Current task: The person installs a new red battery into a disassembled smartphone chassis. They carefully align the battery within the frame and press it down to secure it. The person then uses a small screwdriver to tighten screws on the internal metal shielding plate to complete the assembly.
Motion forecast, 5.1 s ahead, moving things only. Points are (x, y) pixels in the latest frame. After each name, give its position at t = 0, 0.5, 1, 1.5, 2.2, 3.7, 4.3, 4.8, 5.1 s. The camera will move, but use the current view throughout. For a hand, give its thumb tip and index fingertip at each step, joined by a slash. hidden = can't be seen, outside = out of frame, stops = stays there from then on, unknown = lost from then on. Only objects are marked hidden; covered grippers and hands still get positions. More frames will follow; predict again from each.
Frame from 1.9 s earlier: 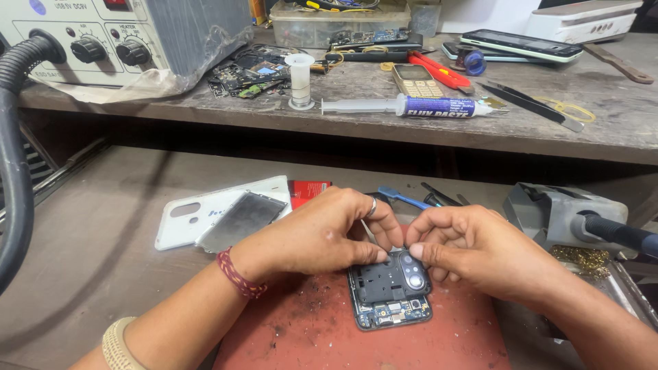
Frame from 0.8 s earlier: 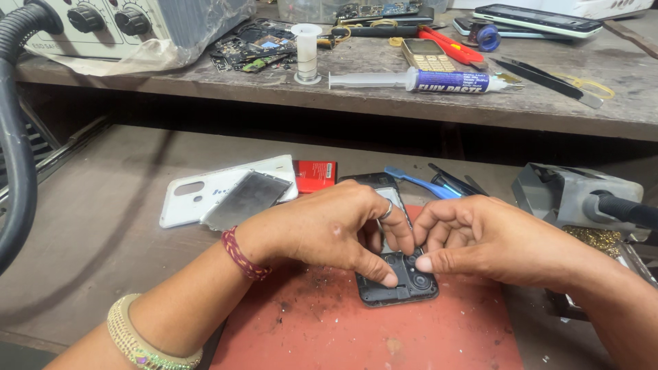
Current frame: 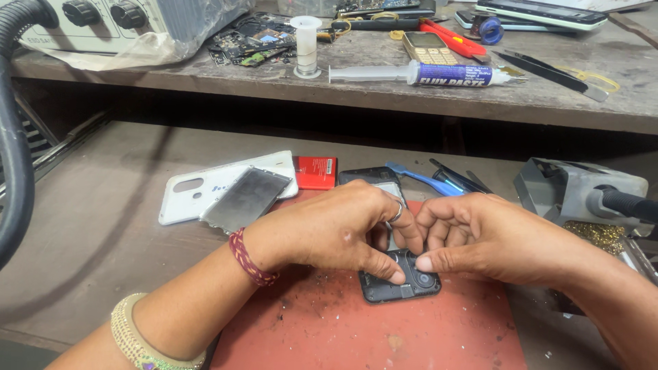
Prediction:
left hand: (395, 288)/(412, 255) (382, 298)/(410, 253) (385, 303)/(414, 255) (379, 303)/(417, 248) (379, 300)/(417, 246) (373, 273)/(384, 244) (378, 266)/(384, 245) (377, 299)/(376, 245) (376, 297)/(375, 245)
right hand: (420, 267)/(422, 250) (418, 274)/(420, 250) (414, 275)/(418, 252) (418, 278)/(424, 256) (421, 271)/(420, 248) (409, 264)/(416, 252) (404, 253)/(420, 249) (395, 266)/(396, 249) (397, 265)/(407, 250)

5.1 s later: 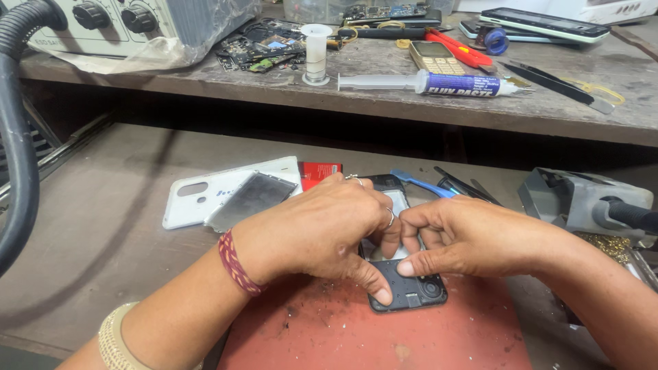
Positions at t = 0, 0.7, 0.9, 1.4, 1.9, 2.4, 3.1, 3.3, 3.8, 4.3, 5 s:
black plastic camera cover plate: (406, 286) (408, 287) (407, 286) (406, 285) (405, 283) (406, 281) (419, 273) stops
red phone battery: (320, 174) (320, 174) (320, 174) (320, 174) (320, 174) (320, 174) (320, 174) (320, 174) (320, 174) (318, 159) (325, 164)
left hand: (378, 308)/(378, 254) (391, 316)/(392, 253) (389, 314)/(391, 254) (384, 293)/(391, 255) (391, 284)/(393, 257) (388, 276)/(398, 252) (353, 192)/(359, 177) (353, 198)/(357, 174) (350, 197)/(360, 165) (311, 183)/(321, 142) (317, 194)/(351, 152)
right hand: (399, 275)/(408, 259) (402, 289)/(405, 258) (400, 289)/(403, 259) (408, 276)/(397, 261) (406, 266)/(412, 264) (413, 265)/(405, 254) (402, 214)/(408, 202) (408, 216)/(409, 205) (408, 221)/(416, 213) (367, 188)/(379, 182) (372, 204)/(382, 193)

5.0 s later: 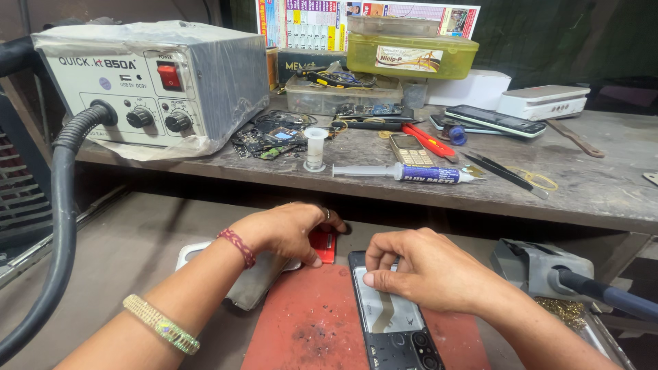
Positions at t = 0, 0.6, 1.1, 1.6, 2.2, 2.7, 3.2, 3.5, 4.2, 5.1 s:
red phone battery: (321, 247) (315, 248) (321, 245) (316, 251) (327, 250) (356, 247) (380, 242) (381, 247) (395, 244) (392, 268)
left hand: (313, 269)/(344, 229) (306, 269)/(322, 226) (309, 264)/(333, 223) (316, 240)/(336, 228) (325, 238)/(345, 227) (358, 221)/(370, 207) (360, 249)/(363, 231) (363, 253)/(367, 234) (377, 228)/(391, 191) (375, 247)/(377, 230)
right hand: (363, 281)/(371, 270) (365, 280)/(375, 268) (364, 282)/(374, 269) (368, 280)/(376, 267) (370, 272)/(370, 249) (377, 240)/(367, 237) (400, 254)/(395, 245) (401, 250)/(396, 241) (424, 212)/(418, 211) (401, 240)/(402, 240)

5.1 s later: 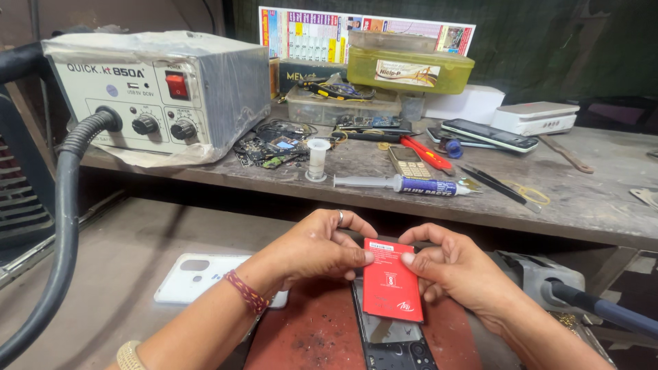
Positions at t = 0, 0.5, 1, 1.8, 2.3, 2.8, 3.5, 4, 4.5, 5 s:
black smartphone chassis: (392, 327) (392, 327) (392, 322) (403, 319) (396, 333) (398, 363) outside stops
red phone battery: (392, 280) (400, 279) (406, 275) (421, 261) (414, 280) (408, 308) (396, 331) (398, 335) (397, 345) (393, 350)
left hand: (374, 258)/(375, 241) (352, 262)/(358, 243) (359, 283)/(344, 259) (373, 245)/(379, 234) (373, 255)/(378, 247) (365, 293)/(365, 284) (376, 301)/(375, 295) (375, 301)/(375, 291) (366, 320)/(364, 301) (366, 313)/(367, 301)
right hand: (400, 252)/(400, 251) (409, 250)/(406, 249) (420, 252)/(415, 245) (442, 232)/(432, 216) (429, 252)/(421, 241) (412, 275)/(412, 269) (408, 306)/(403, 296) (411, 300)/(407, 297) (402, 314)/(401, 308) (403, 327)/(399, 302)

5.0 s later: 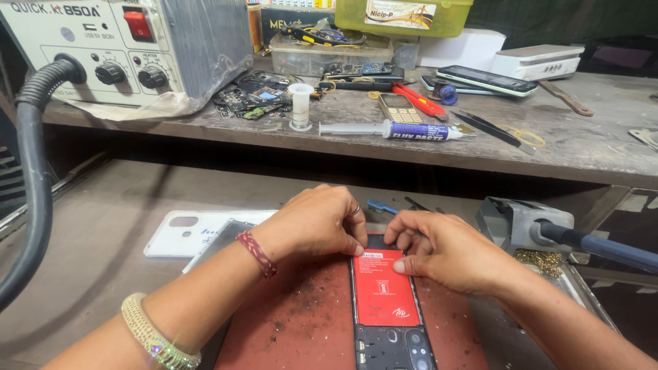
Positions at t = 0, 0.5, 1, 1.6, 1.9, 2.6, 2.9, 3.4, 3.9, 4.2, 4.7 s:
left hand: (358, 254)/(358, 244) (354, 261)/(352, 248) (351, 260)/(354, 246) (348, 257)/(352, 248) (352, 262)/(355, 245) (352, 254)/(356, 232) (352, 252)/(356, 232) (348, 263)/(360, 231) (348, 266)/(361, 232) (349, 267)/(361, 232) (347, 261)/(361, 236)
right hand: (394, 266)/(390, 244) (390, 275)/(380, 240) (389, 277)/(384, 245) (391, 260)/(389, 251) (389, 261)/(385, 241) (379, 254)/(389, 240) (375, 260)/(381, 230) (369, 262)/(380, 237) (366, 266)/(380, 239) (363, 268)/(377, 238) (374, 270)/(360, 251)

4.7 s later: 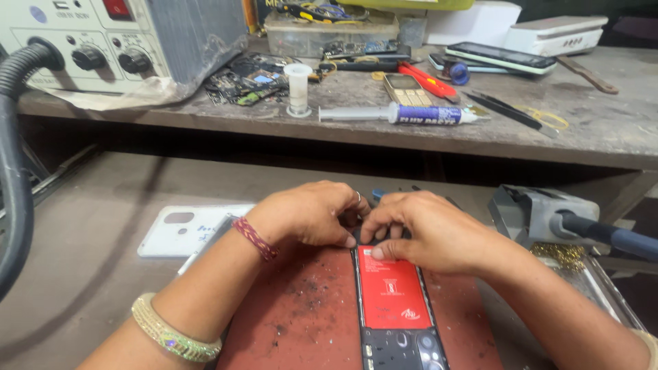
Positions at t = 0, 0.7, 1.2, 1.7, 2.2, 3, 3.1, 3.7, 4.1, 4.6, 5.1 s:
left hand: (351, 249)/(366, 223) (351, 248)/(362, 224) (354, 249)/(363, 225) (362, 248)/(358, 230) (351, 243)/(362, 219) (359, 235)/(356, 228) (360, 236)/(356, 231) (345, 265)/(363, 240) (342, 266)/(365, 229) (338, 274)/(380, 221) (337, 275)/(364, 231)
right hand: (380, 258)/(366, 239) (378, 254)/(363, 242) (373, 258)/(370, 248) (374, 260)/(369, 251) (378, 242)/(363, 236) (376, 237)/(371, 222) (376, 239)/(373, 226) (389, 238)/(385, 229) (395, 243)/(386, 216) (386, 235)/(391, 220) (394, 240)/(391, 224)

